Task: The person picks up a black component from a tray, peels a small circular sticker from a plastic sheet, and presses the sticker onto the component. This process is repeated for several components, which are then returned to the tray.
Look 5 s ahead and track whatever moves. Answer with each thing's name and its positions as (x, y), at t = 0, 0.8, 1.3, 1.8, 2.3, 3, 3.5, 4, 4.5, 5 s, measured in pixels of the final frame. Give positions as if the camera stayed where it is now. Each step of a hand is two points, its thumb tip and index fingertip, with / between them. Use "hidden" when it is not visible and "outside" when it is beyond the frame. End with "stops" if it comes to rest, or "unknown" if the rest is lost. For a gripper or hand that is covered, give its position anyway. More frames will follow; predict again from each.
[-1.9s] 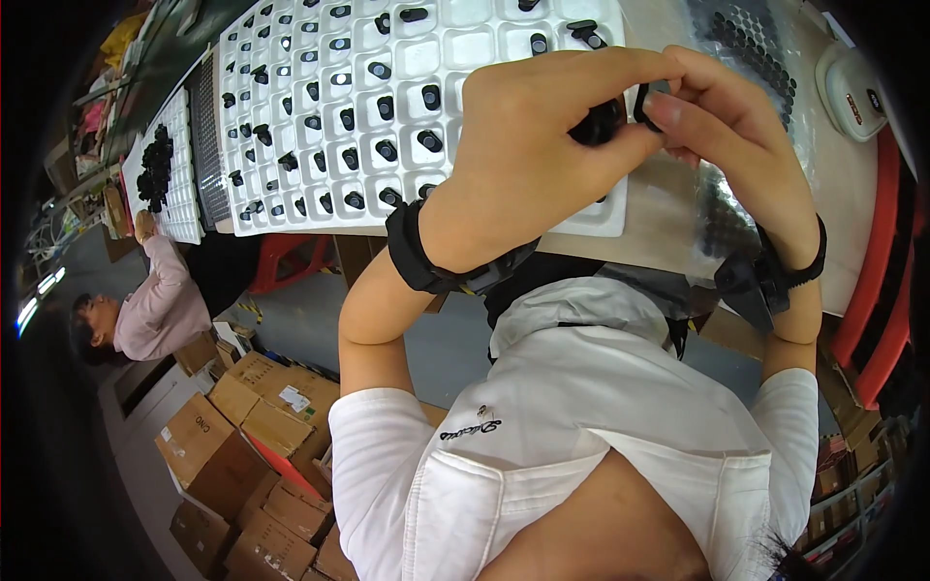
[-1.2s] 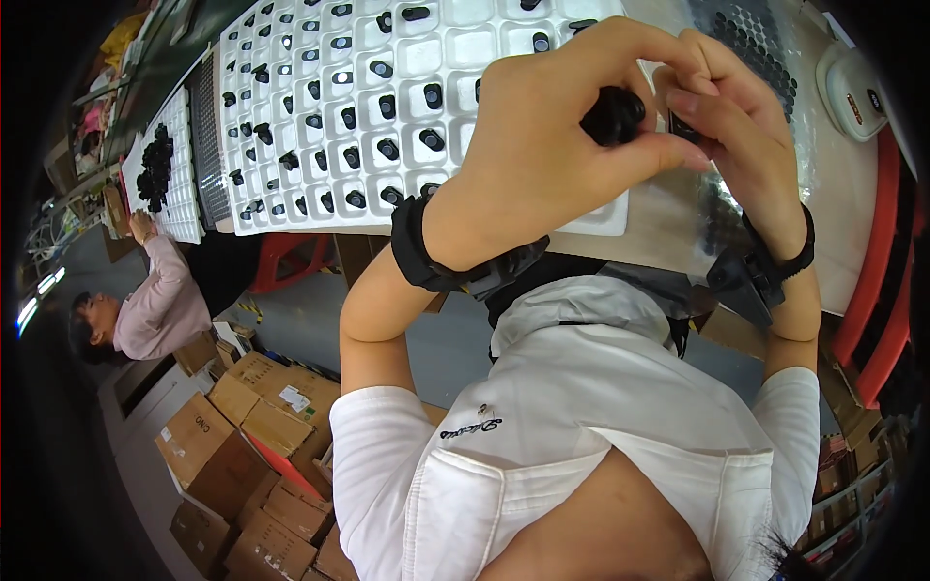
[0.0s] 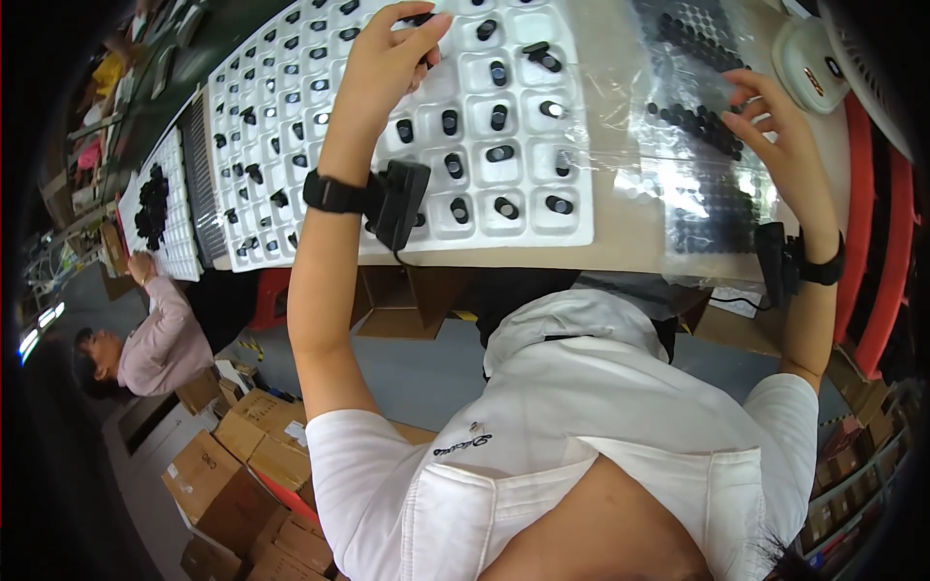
bunch of black oval components: (423, 58) (464, 155) (462, 144) (521, 182) (567, 199) (573, 201) (577, 194) (564, 175) (431, 71) (369, 37)
left hand: (436, 33)/(430, 21) (474, 117)/(516, 104) (480, 130)/(494, 109) (527, 144)/(571, 146) (589, 176)/(628, 174) (608, 183)/(631, 187) (611, 171)/(635, 170) (611, 176)/(619, 172) (494, 71)/(470, 69) (401, 38)/(376, 43)
right hand: (734, 116)/(727, 74) (685, 108)/(691, 102) (685, 101)/(691, 102) (692, 124)/(701, 125) (650, 198)/(658, 190) (650, 205)/(663, 197) (680, 145)/(639, 121) (627, 192)/(577, 116) (669, 160)/(632, 115) (709, 120)/(699, 100)

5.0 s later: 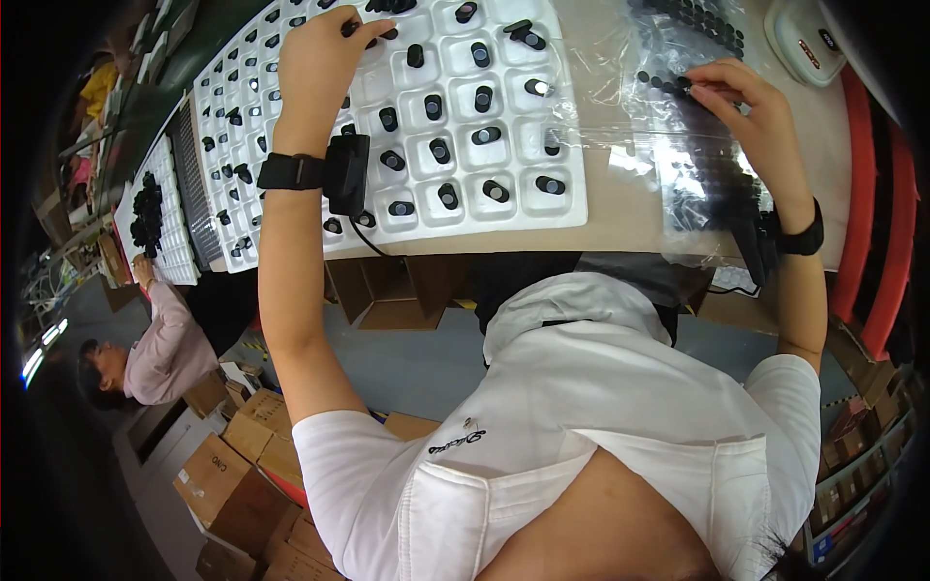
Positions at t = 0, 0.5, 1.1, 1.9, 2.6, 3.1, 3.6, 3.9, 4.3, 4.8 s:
bunch of black oval components: (350, 28) (440, 95) (465, 108) (509, 134) (528, 150) (527, 152) (532, 158) (525, 155) (515, 150) (492, 135)
clear plastic sheet of black stickers: (697, 109) (697, 109) (695, 110) (684, 132) stops
left hand: (383, 27)/(357, 34) (441, 64)/(468, 61) (515, 93)/(510, 68) (578, 163)/(559, 103) (589, 177)/(564, 109) (592, 166)/(573, 109) (590, 166)/(570, 109) (582, 164)/(563, 107) (580, 161)/(561, 106) (559, 146)/(562, 124)
right hand: (705, 94)/(694, 74) (690, 81)/(696, 78) (700, 79)/(710, 84) (597, 127)/(609, 120) (609, 140)/(607, 131) (620, 138)/(618, 127) (623, 143)/(621, 133) (613, 139)/(613, 134) (593, 132)/(580, 112) (630, 58)/(631, 9)

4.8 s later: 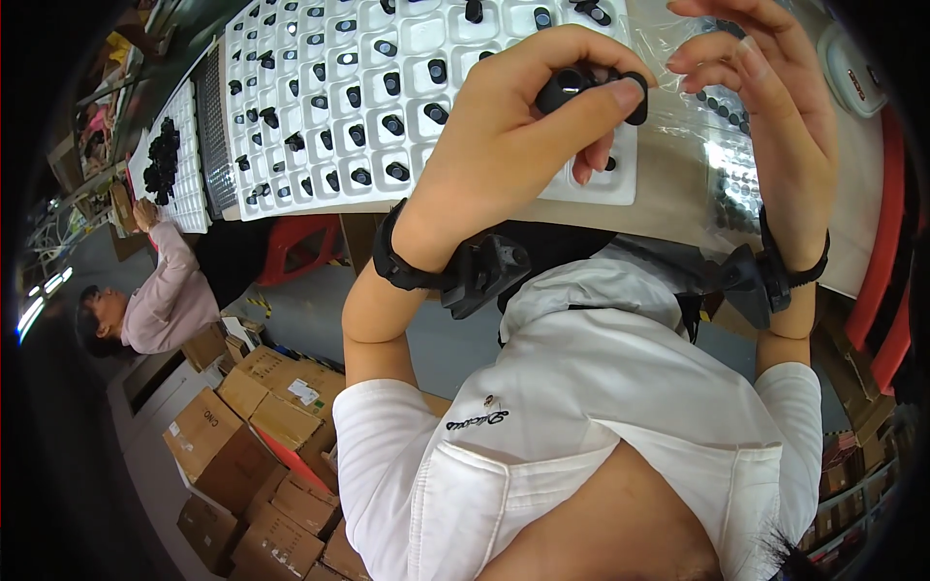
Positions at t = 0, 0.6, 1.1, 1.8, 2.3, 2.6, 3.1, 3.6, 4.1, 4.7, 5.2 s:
bunch of black oval components: (571, 89) (548, 79) (555, 92) (547, 75) (452, 0) (496, 4) (492, 12) (532, 35) (568, 63) (648, 125) (634, 143)
clear plastic sheet of black stickers: (729, 128) (729, 128) (729, 128) (729, 128) (729, 128) (729, 128) (729, 128) (729, 128) (750, 125) (770, 88) (770, 88)
left hand: (641, 113)/(645, 93) (610, 86)/(617, 69) (607, 108)/(609, 88) (601, 86)/(609, 66) outside (533, 11)/outside (528, 17)/outside (579, 47)/(587, 34) (577, 59)/(610, 42) (602, 110)/(659, 66) (603, 120)/(671, 76)
right hand: (730, 43)/(724, 2) (788, 76)/(775, 51) (774, 115)/(770, 110) (764, 107)/(762, 105) (760, 105)/(762, 103) (756, 104)/(757, 99) (756, 106)/(759, 97) (763, 110)/(768, 108) (778, 100)/(783, 108) (693, 139)/(714, 139) (683, 161)/(689, 155)

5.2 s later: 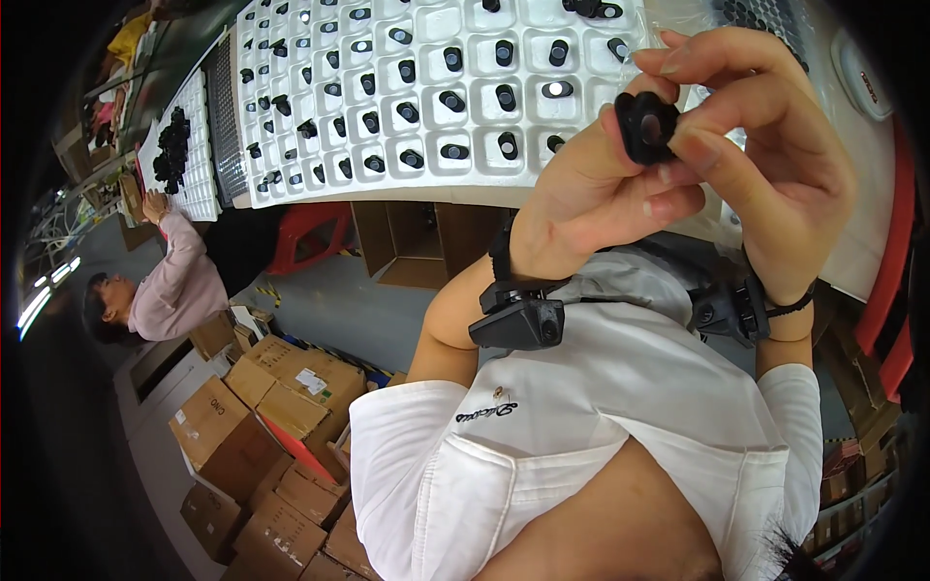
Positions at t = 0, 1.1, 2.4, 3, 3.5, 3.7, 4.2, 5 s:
bunch of black oval components: (639, 125) (621, 118) (618, 122) hidden hidden hidden hidden (506, 53)
left hand: (608, 102)/(676, 61) (602, 108)/(638, 92) (668, 121)/(655, 103) (664, 96)/(651, 105) (591, 15)/(574, 16) outside outside (576, 66)/(565, 60)
right hand: (687, 141)/(693, 135) (621, 152)/(606, 100) (671, 133)/(605, 33) (683, 120)/outside (769, 121)/(771, 52) (771, 117)/(770, 49) (808, 103)/(802, 58) (747, 35)/(752, 33)

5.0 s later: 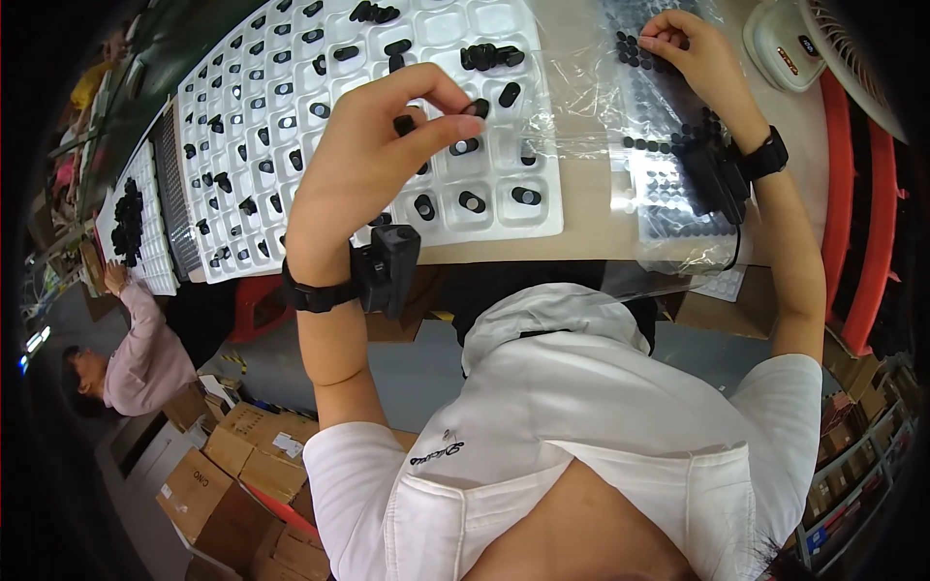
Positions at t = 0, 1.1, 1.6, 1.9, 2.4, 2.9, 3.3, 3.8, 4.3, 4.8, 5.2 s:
bunch of black oval components: (405, 126) (451, 161) (452, 161) (454, 160) (452, 163) (430, 169) (456, 225) (454, 203) (452, 181) (438, 186) (419, 198)
black oval component: (478, 109) (539, 152) (539, 151) (539, 151) (539, 153) (521, 154) (528, 146) (538, 151) (551, 150) (537, 133) (532, 153)
left hand: (471, 127)/(461, 122) (529, 159)/(525, 161) unknown
right hand: (651, 47)/(656, 43) (652, 48)/(650, 43) (635, 60)/(645, 52) (636, 59)/(648, 53) (641, 55)/(651, 53) (630, 20)/(634, 25) (580, 132)/(575, 117) (583, 165)/(588, 152) (595, 147)/(599, 136) (606, 142)/(603, 141) (606, 162)/(600, 150)

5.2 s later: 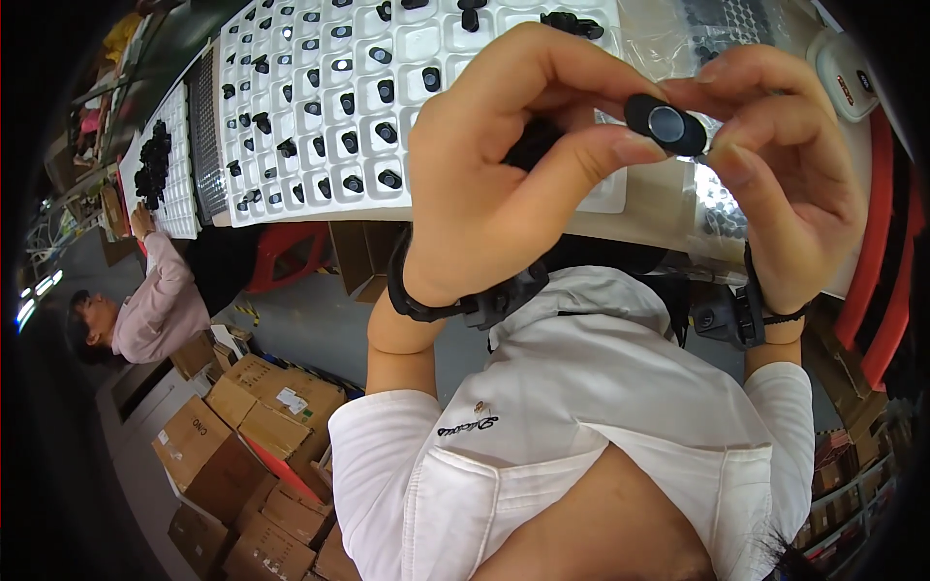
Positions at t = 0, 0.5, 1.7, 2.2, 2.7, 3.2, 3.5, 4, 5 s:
bunch of black oval components: (533, 144) hidden hidden (497, 69) (612, 110) (647, 133) (633, 137) (661, 164) (634, 141)
black oval component: (666, 125) (677, 137) (669, 174) hidden hidden hidden hidden hidden hidden
clear plastic sheet of black stickers: (712, 174) (712, 174) (712, 174) (712, 174) (712, 174) (712, 174) (743, 144) (740, 185) (740, 185)
left hand: (642, 141)/(623, 84) (626, 136)/(626, 108) (639, 167)/(656, 145) (537, 60)/(535, 11) (613, 138)/(641, 83) (652, 167)/(668, 103) (643, 180)/(656, 132) (662, 188)/(677, 138) (634, 165)/(645, 108)
right hand: (733, 153)/(727, 140) (720, 147)/(723, 129) (686, 162)/(685, 190) (786, 140)/(785, 134) (783, 146)/(790, 143) (777, 139)/(788, 143) (766, 120)/(771, 123) (744, 162)/(747, 157) (687, 139)/(693, 139)

